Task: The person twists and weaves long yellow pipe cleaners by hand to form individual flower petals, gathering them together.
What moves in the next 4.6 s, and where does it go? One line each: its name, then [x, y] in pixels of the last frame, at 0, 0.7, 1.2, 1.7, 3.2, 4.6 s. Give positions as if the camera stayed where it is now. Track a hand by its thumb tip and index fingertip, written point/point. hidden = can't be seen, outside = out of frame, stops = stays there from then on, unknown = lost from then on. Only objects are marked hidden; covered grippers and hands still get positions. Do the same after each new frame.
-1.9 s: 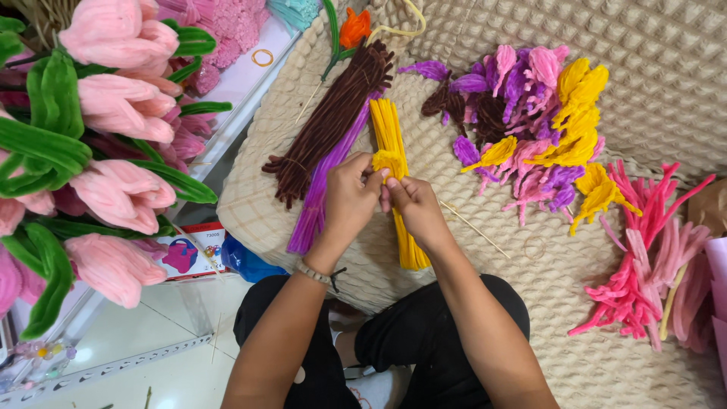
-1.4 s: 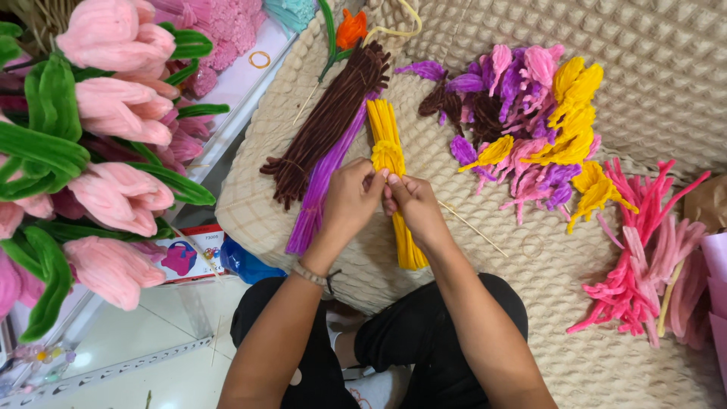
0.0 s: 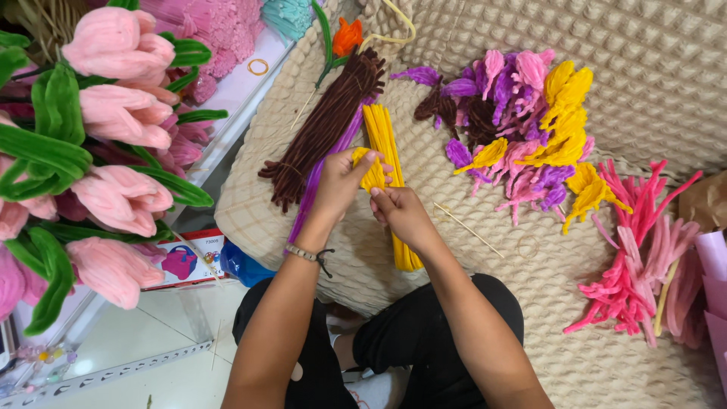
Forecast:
yellow pipe cleaner petal: [370, 170] [375, 166] [366, 167] [366, 166] [572, 159] [569, 158]
bundle of yellow pipe cleaners: [392, 185] [392, 185] [392, 185] [392, 185] [392, 185] [370, 188]
left hand: [382, 151]/[390, 159] [362, 152]/[366, 143] [354, 150]/[360, 139] [355, 149]/[373, 135] [375, 170]/[377, 148] [388, 156]/[383, 150]
right hand: [374, 188]/[374, 211] [379, 185]/[387, 189] [373, 188]/[371, 207] [376, 187]/[370, 195] [556, 169]/[575, 170] [378, 179]/[381, 159]

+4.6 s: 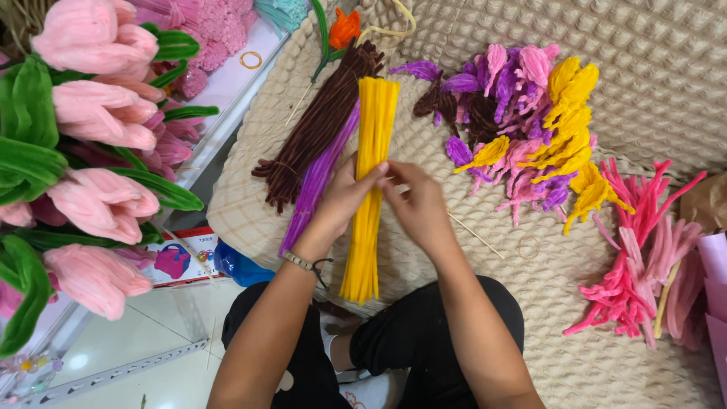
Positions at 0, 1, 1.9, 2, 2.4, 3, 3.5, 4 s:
bundle of yellow pipe cleaners: [369, 191] [373, 206] [405, 168] stops
pair of yellow pipe cleaners: hidden hidden [414, 197] [401, 198] [401, 204] [391, 243] [383, 238] [383, 231]
left hand: [388, 159]/[383, 151] [412, 182]/[405, 176] [411, 176]/[413, 157] [413, 179]/[421, 182] [363, 149]/[377, 157] [370, 149]/[376, 126] [374, 156]/[379, 134] [334, 138]/[349, 132]
right hand: [378, 183]/[382, 162] [407, 163]/[402, 164] [436, 155]/[435, 152] [411, 164]/[412, 164] [422, 156]/[421, 158] [372, 187]/[369, 191] [371, 188]/[366, 189] [365, 194]/[361, 210]

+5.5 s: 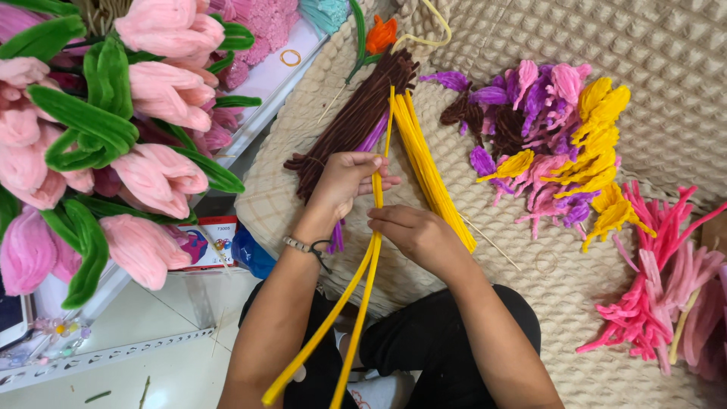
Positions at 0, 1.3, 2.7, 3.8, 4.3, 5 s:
pair of yellow pipe cleaners: [366, 273] [391, 210] [435, 242] [428, 223] [423, 229] [420, 231]
left hand: [381, 159]/[389, 160] [371, 110]/[379, 105] [449, 207]/[465, 198] [423, 159]/[438, 159] [442, 181]/[449, 179] [411, 162]/[427, 165]
right hand: [380, 225]/[370, 227] [419, 309]/[401, 312] [439, 207]/[435, 212] [427, 191]/[426, 172] [431, 195]/[416, 177] [416, 190]/[405, 208]

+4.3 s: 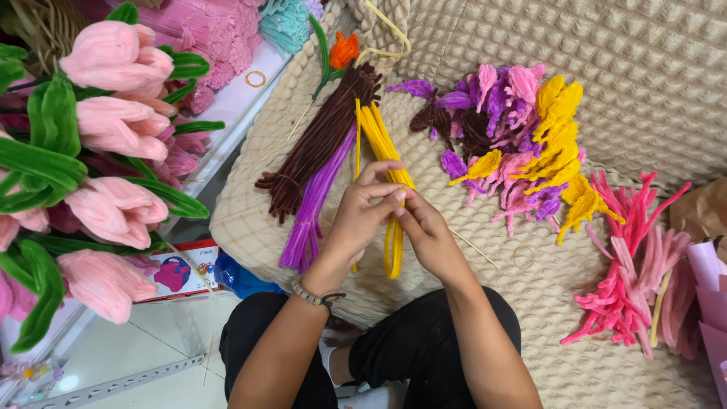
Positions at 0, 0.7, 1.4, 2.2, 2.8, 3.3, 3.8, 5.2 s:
pair of yellow pipe cleaners: [393, 239] [392, 241] [345, 204] [340, 204] [335, 207] [308, 210] [373, 263] [381, 207]
left hand: [407, 191]/[414, 188] [376, 174]/[392, 175] [306, 148]/[317, 148] [296, 147]/[308, 145] [287, 148]/[296, 145] [249, 143]/[260, 140] [375, 179]/[380, 174] [370, 181]/[386, 184]
right hand: [397, 205]/[381, 188] [385, 200]/[376, 219] [358, 220]/[351, 240] [359, 225]/[354, 236] [356, 228]/[355, 251] [349, 262]/[348, 265] [373, 256]/[363, 256] [380, 221]/[380, 232]

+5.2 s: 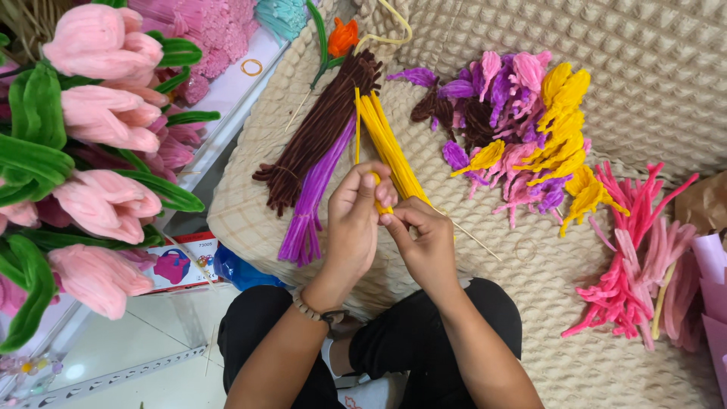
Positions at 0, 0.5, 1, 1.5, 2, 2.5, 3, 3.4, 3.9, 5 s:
pair of yellow pipe cleaners: [381, 199] [377, 214] [380, 234] [383, 226] [377, 196] [325, 173] [327, 168] [330, 169] [328, 176] [353, 191]
single yellow pipe cleaner: [358, 166] [358, 166] [358, 166] [358, 166] [358, 166] [359, 180] [409, 148] [418, 185] [410, 196] [403, 194]
left hand: [369, 173]/[386, 176] [315, 166]/[327, 202] [334, 177]/[334, 213] [343, 175]/[343, 208] [385, 203]/[393, 194] [322, 151]/[345, 150] [320, 143]/[355, 145] [321, 146]/[359, 133] [322, 154]/[354, 133] [363, 171]/[380, 162]
right hand: [380, 214]/[380, 225] [373, 221]/[383, 204] [378, 245]/[387, 232] [383, 233]/[384, 238] [382, 197]/[377, 187] [366, 137]/[366, 134] [406, 114]/[388, 115] [382, 168]/[383, 158] [375, 177]/[375, 173] [370, 175]/[369, 172]

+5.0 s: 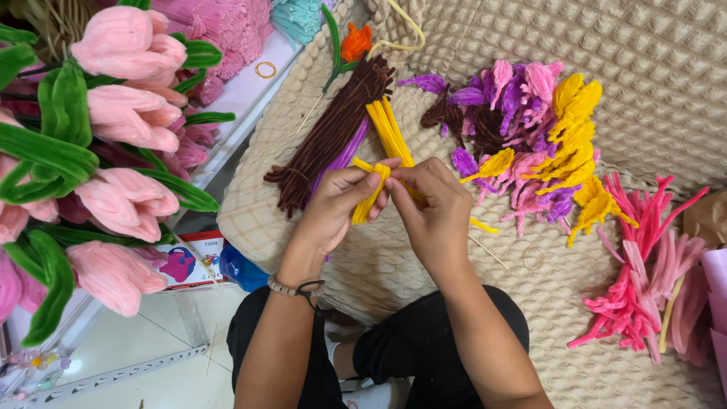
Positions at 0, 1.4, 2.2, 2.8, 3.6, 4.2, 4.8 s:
pair of yellow pipe cleaners: [369, 193] [344, 190] [341, 187] [368, 190] [311, 176] hidden hidden
single yellow pipe cleaner: [425, 198] [398, 200] [386, 193] [381, 173] [332, 160] [422, 228] [423, 238]
left hand: [380, 174]/[396, 166] [349, 156]/[368, 164] [342, 151]/[366, 151] [362, 159]/[384, 161] [302, 141]/[322, 150] [404, 196]/[394, 214] [412, 208]/[404, 225]
right hand: [389, 178]/[387, 175] [397, 196]/[387, 190] [386, 195]/[383, 196] [389, 175]/[384, 174] [461, 172]/[463, 168] [473, 149]/[455, 151] [455, 152]/[441, 133]

